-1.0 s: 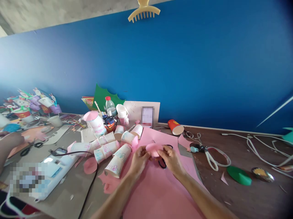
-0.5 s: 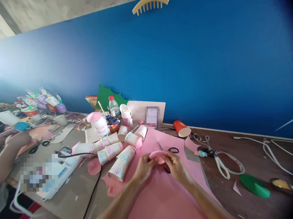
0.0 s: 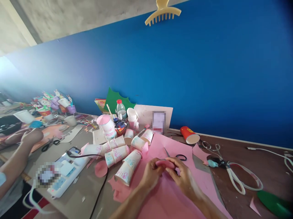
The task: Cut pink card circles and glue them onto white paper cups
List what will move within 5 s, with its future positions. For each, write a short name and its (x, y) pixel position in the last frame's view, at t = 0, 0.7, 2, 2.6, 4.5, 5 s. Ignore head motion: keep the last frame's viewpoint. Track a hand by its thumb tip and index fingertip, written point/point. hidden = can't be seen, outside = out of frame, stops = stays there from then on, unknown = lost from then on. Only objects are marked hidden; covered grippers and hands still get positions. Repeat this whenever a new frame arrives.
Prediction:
pink card circle: (165, 164) (167, 164) (166, 162) (166, 161) (154, 153) (158, 156)
pink and white glue tube: (143, 131) (143, 131) (143, 131) (143, 131) (137, 125) (171, 126)
left hand: (166, 166)/(164, 168) (168, 166)/(164, 168) (165, 165)/(163, 170) (167, 164)/(164, 169) (152, 153)/(153, 162) (158, 156)/(157, 164)
right hand: (168, 166)/(164, 161) (172, 163)/(169, 157) (171, 163)/(170, 156) (170, 162)/(170, 156) (137, 124)/(138, 122) (171, 125)/(169, 126)

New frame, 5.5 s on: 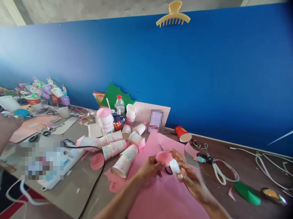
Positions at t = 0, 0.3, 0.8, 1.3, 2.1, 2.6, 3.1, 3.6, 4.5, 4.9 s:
pink card circle: (164, 158) (168, 165) (171, 169) (167, 175) (165, 186) (163, 187) (163, 185) (159, 184) (173, 207) (177, 205)
pink and white glue tube: (175, 168) (178, 164) (180, 164) (188, 159) (191, 158) (186, 180) (190, 175) (196, 176) (187, 183) (189, 184)
left hand: (167, 163)/(162, 169) (169, 164)/(162, 173) (164, 164)/(167, 162) (158, 166)/(166, 166) (159, 183)/(165, 181) (159, 194)/(166, 183) (162, 190)/(163, 188) (159, 177)/(164, 173) outside outside
right hand: (179, 174)/(174, 167) (179, 166)/(173, 164) (177, 160)/(175, 165) (186, 158)/(180, 163) (190, 160)/(185, 152) (186, 179)/(180, 175) (191, 175)/(185, 172) (200, 175)/(190, 173) (186, 180)/(182, 185) (186, 181)/(183, 188)

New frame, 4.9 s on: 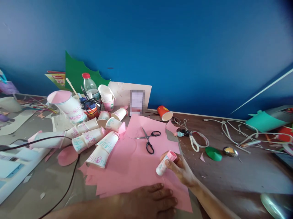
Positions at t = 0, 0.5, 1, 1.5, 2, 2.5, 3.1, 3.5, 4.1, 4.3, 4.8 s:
pink and white glue tube: (166, 163) (159, 169) (163, 164) (160, 170) (167, 163) (165, 162) (173, 158) (169, 148) (158, 160) (156, 162) (162, 160)
left hand: outside/(176, 212) outside/(176, 214) outside/(175, 217) outside/(175, 215) outside/(174, 218) outside outside outside outside outside/(173, 218) outside/(173, 218)
right hand: (164, 159)/(162, 165) (155, 169)/(157, 176) (160, 163)/(159, 167) (155, 170)/(156, 170) (165, 163)/(163, 164) (161, 164)/(160, 160) (169, 159)/(167, 152) (170, 153)/(167, 142) (163, 165)/(153, 156) (162, 165)/(151, 157) (161, 165)/(157, 155)

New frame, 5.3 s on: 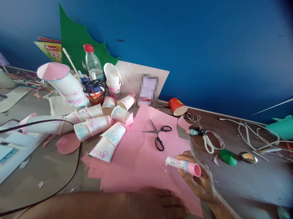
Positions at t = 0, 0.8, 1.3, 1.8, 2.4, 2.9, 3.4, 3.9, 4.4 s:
pink and white glue tube: (183, 165) (172, 182) (179, 181) (193, 151) (198, 151) (187, 171) (195, 164) (193, 150) (199, 142)
left hand: outside outside outside outside (149, 153)/(160, 145) (141, 144)/(160, 137) (143, 141)/(148, 141) (142, 142)/(146, 140) (141, 147)/(145, 144)
right hand: (180, 167)/(177, 160) (169, 184)/(161, 175) (175, 185)/(171, 178) (186, 154)/(188, 142) (185, 151)/(185, 138) (176, 168)/(170, 158) (182, 162)/(179, 149) (179, 158)/(177, 142) (190, 145)/(196, 133)

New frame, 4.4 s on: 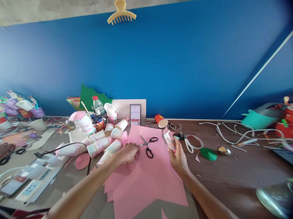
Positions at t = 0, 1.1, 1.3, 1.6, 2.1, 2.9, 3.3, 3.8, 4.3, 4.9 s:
pink card circle: hidden hidden hidden hidden (143, 140) (149, 142) (156, 150) (159, 151) (161, 153) (158, 152)
pink and white glue tube: (170, 142) (148, 118) stops
stacked white paper cups with pink tip: (110, 151) (110, 151) (110, 151) (110, 151) (110, 154) (120, 157) (127, 153) stops
left hand: (134, 156)/(138, 154) (136, 163)/(138, 162) (134, 163)/(138, 163) (135, 163)/(137, 163) (136, 139)/(133, 142) (143, 144)/(141, 148) (152, 151)/(149, 155) (152, 151)/(150, 154) (154, 153)/(152, 155) (152, 151)/(151, 156)
right hand: (169, 148)/(173, 138) (147, 120)/(149, 119) (146, 122)/(148, 121) (145, 122)/(147, 120) (157, 157)/(155, 159) (160, 159)/(161, 163) (167, 160)/(160, 154) (166, 155)/(170, 145) (163, 159)/(168, 147) (167, 154)/(166, 148)

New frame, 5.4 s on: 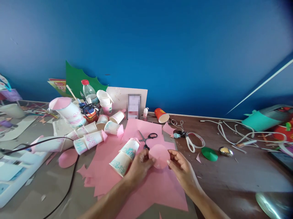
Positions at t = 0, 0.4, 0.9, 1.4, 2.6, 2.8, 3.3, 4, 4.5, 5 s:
pink card circle: (159, 156) (159, 158) (159, 158) (160, 159) (159, 161) (157, 161) (159, 162) (159, 168) (158, 173) (161, 172)
left hand: (158, 158)/(154, 160) (152, 159)/(152, 162) (157, 159)/(155, 160) (160, 159)/(155, 161) (163, 161)/(162, 170) (162, 160)/(163, 171) (160, 166)/(158, 167) (157, 168)/(162, 165) (163, 170)/(163, 168) (162, 170)/(164, 164)
right hand: (167, 159)/(165, 153) (165, 160)/(164, 155) (164, 160)/(163, 157) (164, 160)/(164, 154) (161, 161)/(163, 169) (162, 162)/(162, 167) (164, 166)/(163, 171) (168, 170)/(164, 171) (167, 170)/(163, 170) (169, 169)/(164, 170)

